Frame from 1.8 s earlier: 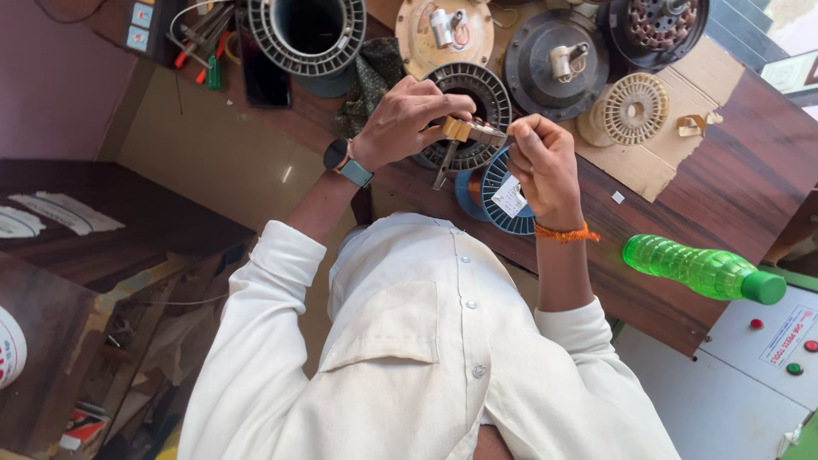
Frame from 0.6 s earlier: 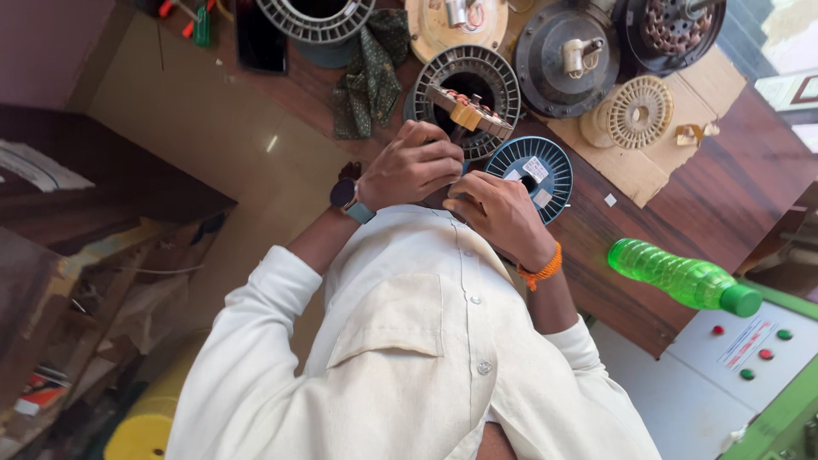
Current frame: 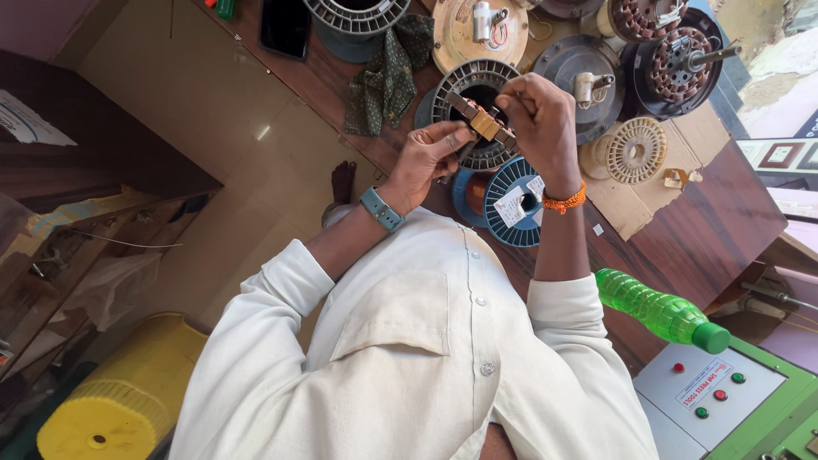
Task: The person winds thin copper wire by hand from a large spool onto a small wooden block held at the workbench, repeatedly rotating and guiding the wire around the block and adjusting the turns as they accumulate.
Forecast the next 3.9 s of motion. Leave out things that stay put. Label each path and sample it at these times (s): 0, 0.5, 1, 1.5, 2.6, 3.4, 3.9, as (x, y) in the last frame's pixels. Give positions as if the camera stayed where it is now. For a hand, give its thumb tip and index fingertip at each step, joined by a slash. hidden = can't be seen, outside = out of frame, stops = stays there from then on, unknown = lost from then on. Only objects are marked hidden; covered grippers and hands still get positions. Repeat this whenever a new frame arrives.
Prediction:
thin copper wire: (493, 107) (502, 122) (515, 133) (471, 145) (480, 109) (517, 117) (512, 168)
small stator core with wooden block: (484, 123) (478, 118) (488, 125) (481, 122) (472, 118) (476, 127) (476, 139)
left hand: (462, 134)/(467, 132) (471, 128)/(468, 131) (476, 145)/(496, 91) (477, 128)/(502, 100) (461, 139)/(464, 128) (457, 133)/(450, 119) (472, 143)/(492, 130)
right hand: (504, 96)/(509, 96) (515, 121)/(514, 118) (527, 128)/(522, 130) (477, 155)/(471, 148) (486, 107)/(489, 104) (545, 112)/(545, 112) (520, 169)/(517, 168)

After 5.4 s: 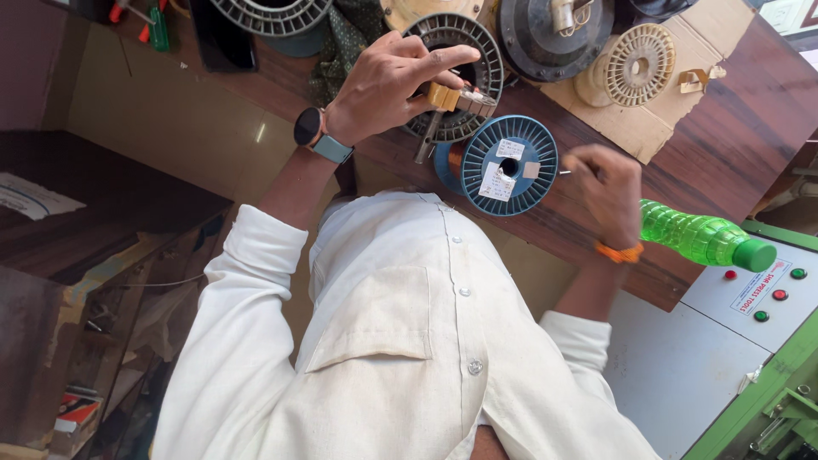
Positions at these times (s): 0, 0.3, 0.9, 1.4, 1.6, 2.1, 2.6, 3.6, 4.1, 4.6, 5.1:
thin copper wire: (543, 155) (495, 215) (474, 168) (467, 57) (490, 40) (530, 82) (527, 126) (479, 93) (430, 122) (437, 100) (477, 39)
small stator core with wooden block: (446, 97) (446, 90) (441, 83) (441, 83) (445, 80) (443, 86) (450, 89) (442, 81) (443, 79) (439, 75) (449, 70)
left hand: (448, 97)/(476, 52) (445, 94)/(475, 49) (432, 148)/(433, 140) (429, 103)/(440, 101) (431, 88)/(441, 85) (425, 91)/(413, 85) (446, 96)/(476, 36) (447, 93)/(468, 41) (447, 98)/(465, 54) (416, 106)/(418, 108) (437, 94)/(432, 102)
right hand: (567, 163)/(563, 163) (507, 233)/(507, 238) (519, 177)/(512, 192) (513, 2)/(493, 10) (545, 13)/(525, 16) (589, 82)/(569, 83) (588, 136)/(562, 142) (488, 92)/(482, 95) (433, 138)/(426, 128) (469, 67)/(454, 77) (503, 11)/(501, 16)

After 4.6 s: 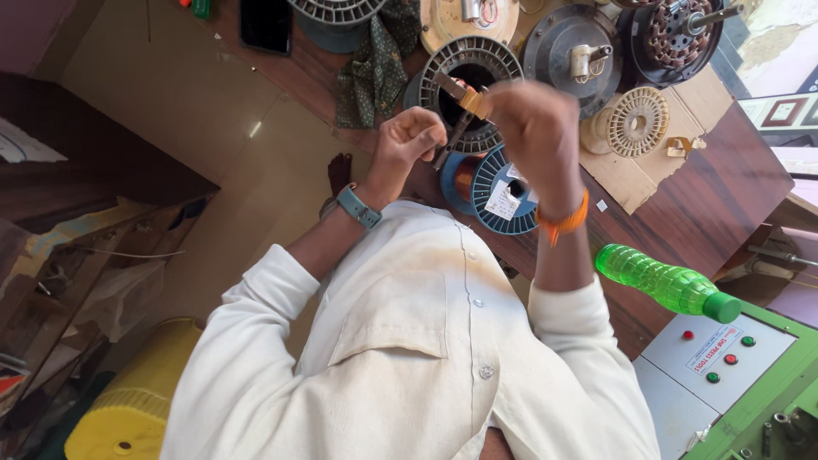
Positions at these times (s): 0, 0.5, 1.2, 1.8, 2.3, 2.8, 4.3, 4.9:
thin copper wire: (465, 125) (505, 80) (528, 134) (444, 165) (475, 93) (518, 92) (436, 174) (457, 152)
left hand: (443, 128)/(443, 130) (461, 122)/(454, 129) (463, 113)/(501, 64) (458, 130)/(479, 119) (450, 125)/(455, 123) (475, 102)/(470, 100) (475, 119)/(493, 97) (450, 151)/(449, 148)
right hand: (502, 100)/(488, 105) (532, 61)/(529, 64) (555, 133)/(543, 138) (447, 177)/(441, 172) (493, 61)/(492, 64) (544, 87)/(539, 90) (442, 188)/(436, 185) (481, 153)/(473, 154)

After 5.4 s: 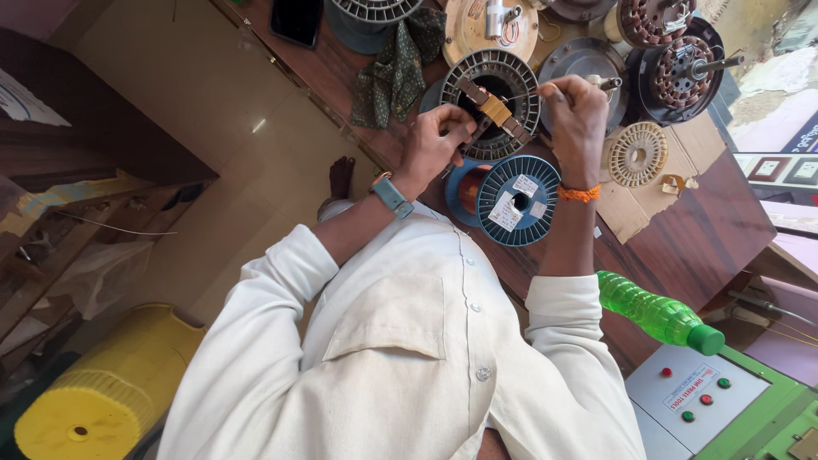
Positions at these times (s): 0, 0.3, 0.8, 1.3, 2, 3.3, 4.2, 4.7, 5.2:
thin copper wire: (520, 96) (541, 133) (518, 144) (445, 168) (492, 105) (500, 138) (483, 134) (514, 104) (534, 126)
left hand: (472, 125)/(471, 125) (473, 131)/(483, 94) (480, 120)/(526, 89) (486, 125)/(520, 94) (466, 125)/(473, 121) (476, 130)/(498, 113) (467, 151)/(465, 143) (479, 127)/(479, 130) (470, 117)/(459, 95)
right hand: (545, 81)/(541, 85) (569, 138)/(564, 143) (526, 149)/(516, 150) (442, 179)/(438, 172) (514, 84)/(514, 89) (506, 142)/(499, 143) (509, 125)/(499, 126) (536, 99)/(533, 99) (550, 125)/(546, 127)

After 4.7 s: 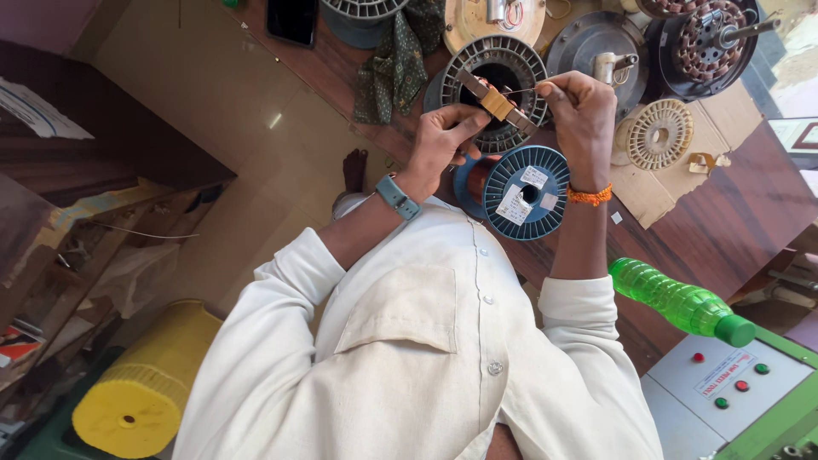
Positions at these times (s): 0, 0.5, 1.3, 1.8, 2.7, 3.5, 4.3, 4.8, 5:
thin copper wire: (520, 91) (542, 113) (472, 142) (473, 160) (548, 110) (492, 123) (493, 111) (527, 79) (540, 86)
left hand: (484, 117)/(485, 120) (473, 109)/(460, 87) (492, 121)/(525, 83) (472, 165)/(470, 157) (483, 102)/(466, 85) (494, 121)/(532, 73) (469, 125)/(471, 125) (491, 115)/(485, 116) (488, 118)/(484, 116)
right hand: (543, 84)/(541, 84) (560, 110)/(557, 112) (476, 154)/(472, 152) (480, 177)/(476, 168) (570, 108)/(564, 108) (501, 137)/(493, 127) (524, 92)/(519, 96) (556, 73)/(551, 74) (573, 79)/(570, 79)

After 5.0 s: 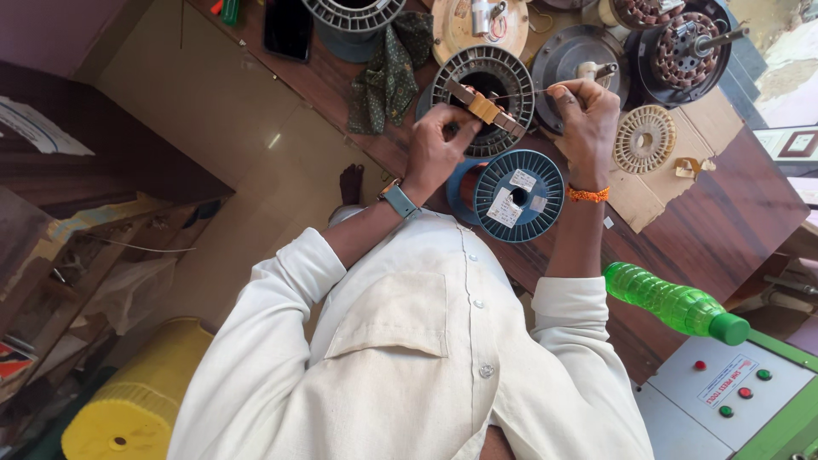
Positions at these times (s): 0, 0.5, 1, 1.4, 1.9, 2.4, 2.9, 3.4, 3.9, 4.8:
thin copper wire: (524, 93) (553, 108) (507, 148) (473, 168) (463, 154) (446, 183) (471, 109) (520, 96) (540, 116) (456, 163)
left hand: (475, 125)/(471, 123) (476, 136)/(508, 78) (477, 124)/(503, 78) (483, 123)/(499, 85) (480, 132)/(501, 110) (465, 125)/(476, 92) (452, 133)/(452, 133) (481, 110)/(475, 120) (475, 132)/(512, 70) (479, 128)/(500, 101)
right hand: (556, 87)/(553, 87) (601, 112)/(592, 116) (516, 157)/(512, 155) (473, 183)/(473, 178) (471, 178)/(461, 164) (453, 200)/(442, 189) (502, 83)/(490, 85) (544, 95)/(542, 93) (565, 122)/(557, 123) (460, 185)/(454, 177)

